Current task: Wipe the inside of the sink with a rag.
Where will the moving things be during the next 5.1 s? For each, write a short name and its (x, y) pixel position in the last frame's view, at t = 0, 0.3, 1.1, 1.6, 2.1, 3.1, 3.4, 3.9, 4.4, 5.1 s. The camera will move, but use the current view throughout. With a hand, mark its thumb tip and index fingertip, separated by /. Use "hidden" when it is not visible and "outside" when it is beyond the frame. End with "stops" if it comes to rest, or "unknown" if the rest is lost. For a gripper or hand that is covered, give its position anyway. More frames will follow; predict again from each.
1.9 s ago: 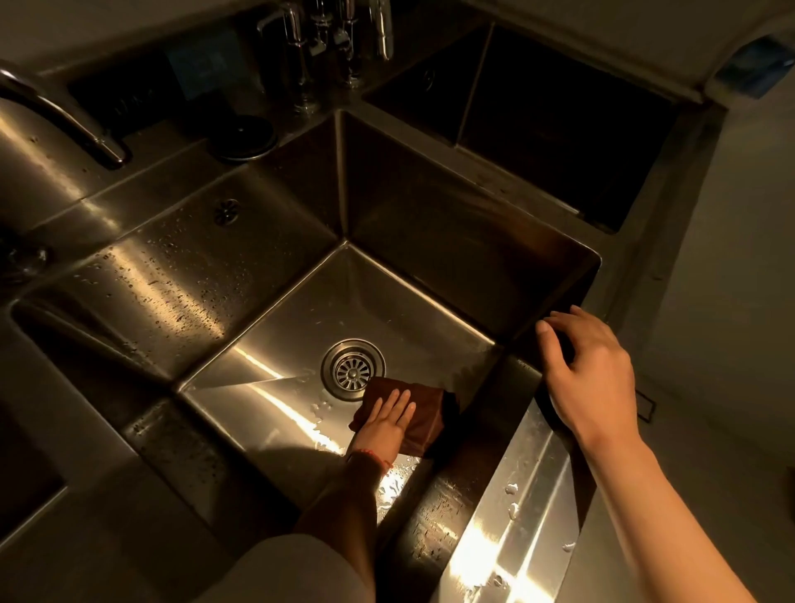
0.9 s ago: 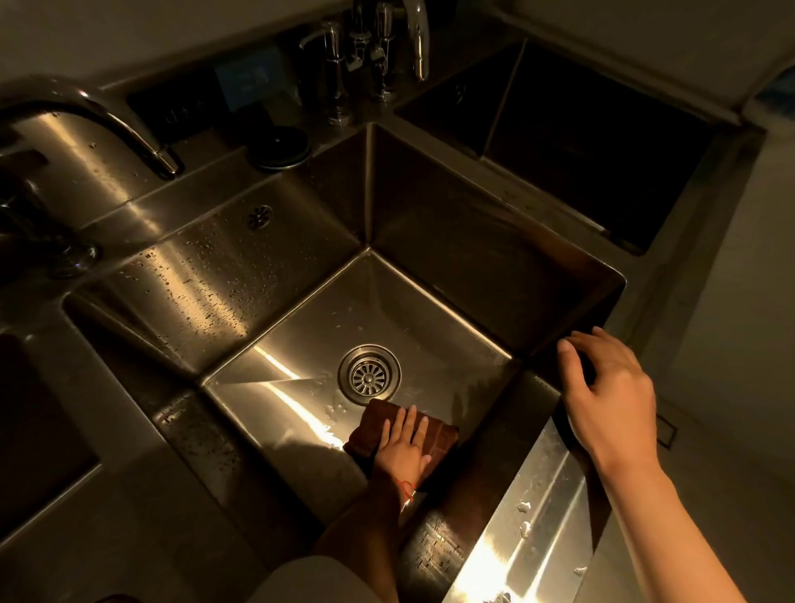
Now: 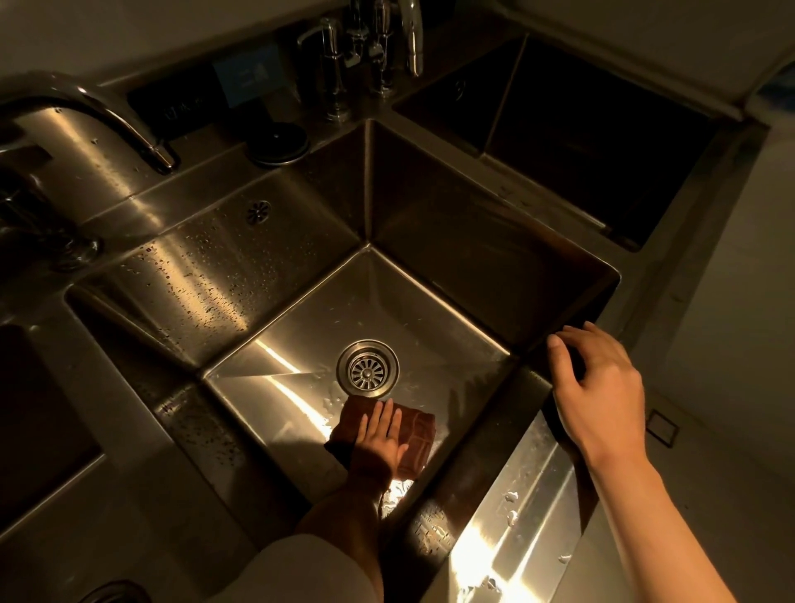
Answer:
folded brown rag: (385, 434) (365, 429) (359, 427) (333, 411) (320, 394) (322, 395) (336, 415) stops
left hand: (396, 489)/(391, 430) (397, 453)/(372, 420) (382, 457)/(379, 420) (367, 438)/(350, 412) (344, 391)/(326, 364) (345, 397)/(329, 368) (361, 425)/(344, 396) (348, 401)/(334, 384) (357, 414)/(341, 430) (344, 413)/(342, 422)

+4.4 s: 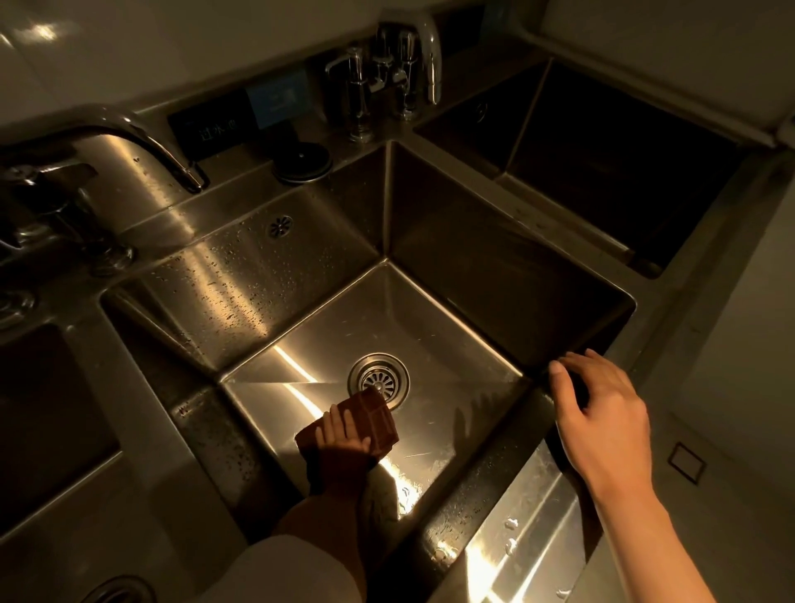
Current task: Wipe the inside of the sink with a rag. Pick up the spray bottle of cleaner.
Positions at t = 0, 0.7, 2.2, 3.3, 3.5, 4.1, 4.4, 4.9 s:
folded brown rag: (347, 430) (345, 428) (366, 366) (406, 342) (419, 344) (569, 335) outside outside
left hand: (365, 427)/(349, 441) (352, 424)/(351, 433) (362, 377)/(370, 331) (362, 448)/(402, 364) (369, 459)/(417, 368) (518, 436)/(581, 323) (703, 420)/outside outside
right hand: (552, 366)/(552, 355) (553, 367)/(554, 357) (540, 369)/(542, 362) (426, 448)/(445, 340) (456, 431)/(464, 338) (583, 383)/(641, 324) outside outside

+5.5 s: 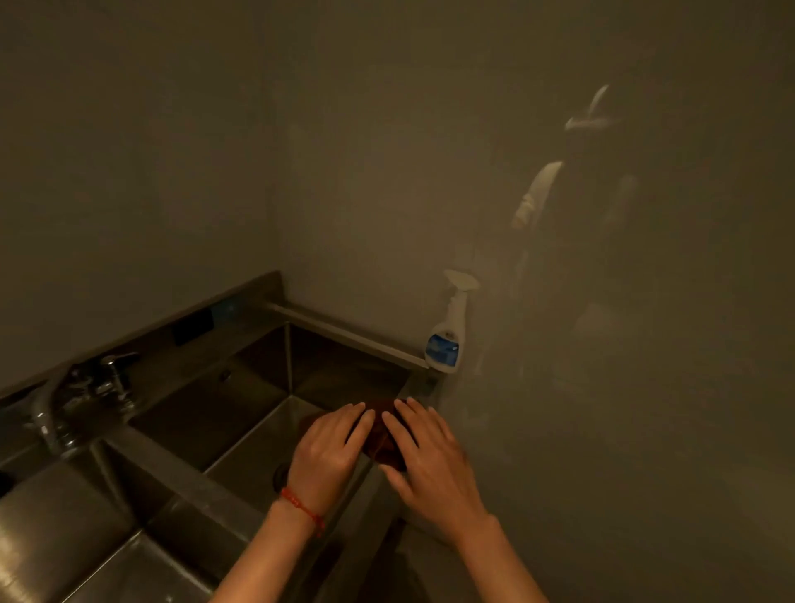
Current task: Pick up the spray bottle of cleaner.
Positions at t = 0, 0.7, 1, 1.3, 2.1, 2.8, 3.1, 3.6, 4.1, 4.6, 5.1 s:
folded brown rag: (360, 433) (379, 344) (395, 325) (408, 311) (410, 291) (396, 289) (383, 289) (345, 291) (312, 301) (286, 349) (151, 543)
white spray bottle with blue label: (448, 329) (448, 329) (448, 329) (448, 329) (445, 335) (439, 333) (423, 331) (387, 327) (347, 325) (308, 369) (224, 479)
left hand: (361, 427)/(369, 407) (373, 346)/(382, 327) (389, 320)/(395, 309) (401, 313)/(407, 296) (407, 285)/(410, 280) (391, 284)/(395, 278) (378, 284)/(383, 277) (340, 290)/(344, 275) (306, 297)/(306, 285) (285, 344)/(267, 334) (133, 546)/(112, 512)
right hand: (384, 461)/(386, 412) (433, 351)/(431, 328) (450, 317)/(447, 306) (463, 288)/(458, 279) (458, 286)/(453, 266) (447, 278)/(440, 268) (434, 277)/(431, 266) (395, 268)/(393, 257) (356, 264)/(354, 249) (311, 299)/(307, 279) (204, 403)/(189, 376)

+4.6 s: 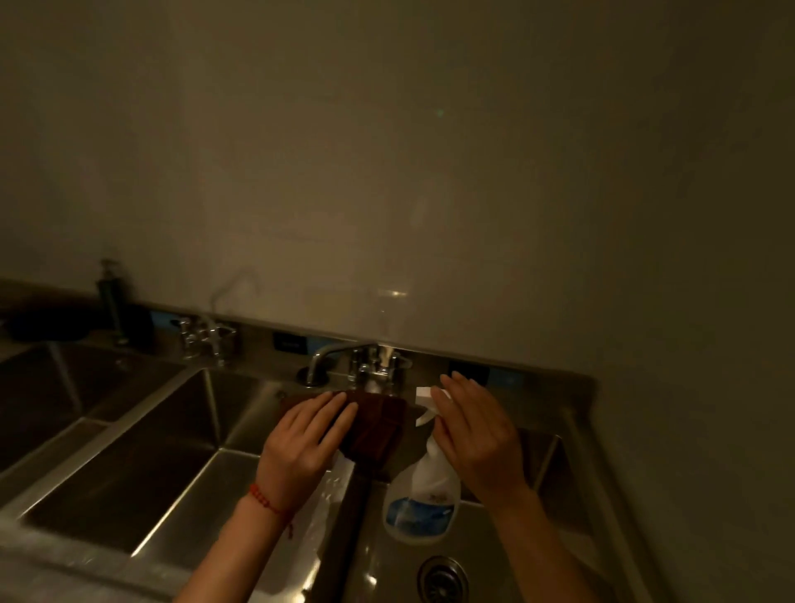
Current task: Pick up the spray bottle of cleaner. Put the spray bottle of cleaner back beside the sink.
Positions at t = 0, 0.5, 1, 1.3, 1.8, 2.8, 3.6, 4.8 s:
folded brown rag: (347, 424) (132, 437) outside outside outside outside outside outside
white spray bottle with blue label: (426, 480) (235, 477) outside outside outside outside outside outside
left hand: (343, 417)/(352, 398) (129, 429)/(140, 403) outside outside outside outside outside outside
right hand: (440, 406)/(439, 381) (246, 400)/(238, 372) (5, 399)/outside outside outside outside outside outside

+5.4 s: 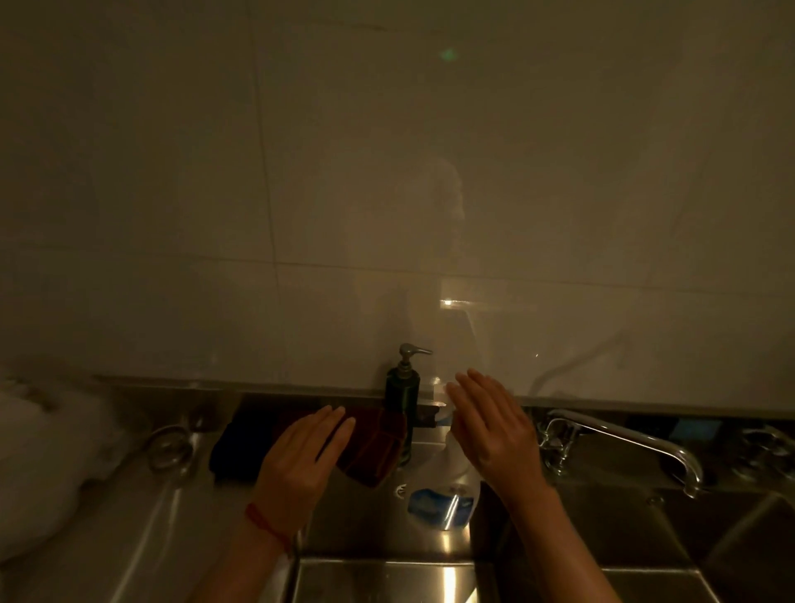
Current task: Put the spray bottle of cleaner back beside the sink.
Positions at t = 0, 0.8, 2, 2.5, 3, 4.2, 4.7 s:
folded brown rag: (344, 444) (389, 404) (389, 407) (390, 412) (372, 428) (188, 504) (210, 508)
white spray bottle with blue label: (446, 475) (453, 422) (446, 417) (450, 409) stops
left hand: (330, 429)/(346, 411) (381, 393)/(387, 380) (385, 395)/(386, 390) (386, 400)/(388, 391) (366, 416)/(379, 400) (185, 509)/(204, 487) (198, 515)/(218, 496)
right hand: (455, 408)/(453, 379) (460, 362)/(457, 344) (452, 361)/(444, 341) (447, 370)/(444, 345) (416, 395)/(410, 375) (216, 517)/(215, 484) (237, 540)/(227, 496)

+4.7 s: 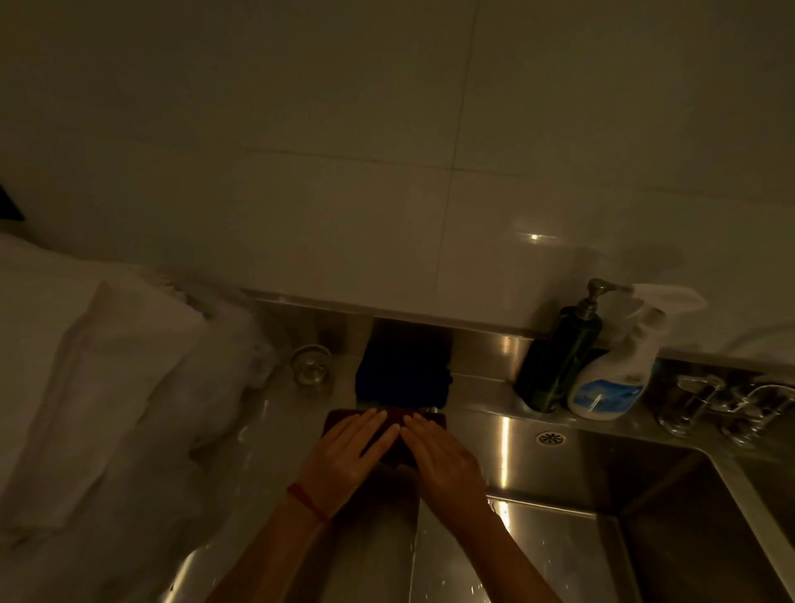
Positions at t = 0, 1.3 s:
left hand: (381, 440)/(395, 424) (372, 460)/(384, 428)
right hand: (405, 467)/(402, 425) (398, 494)/(393, 443)

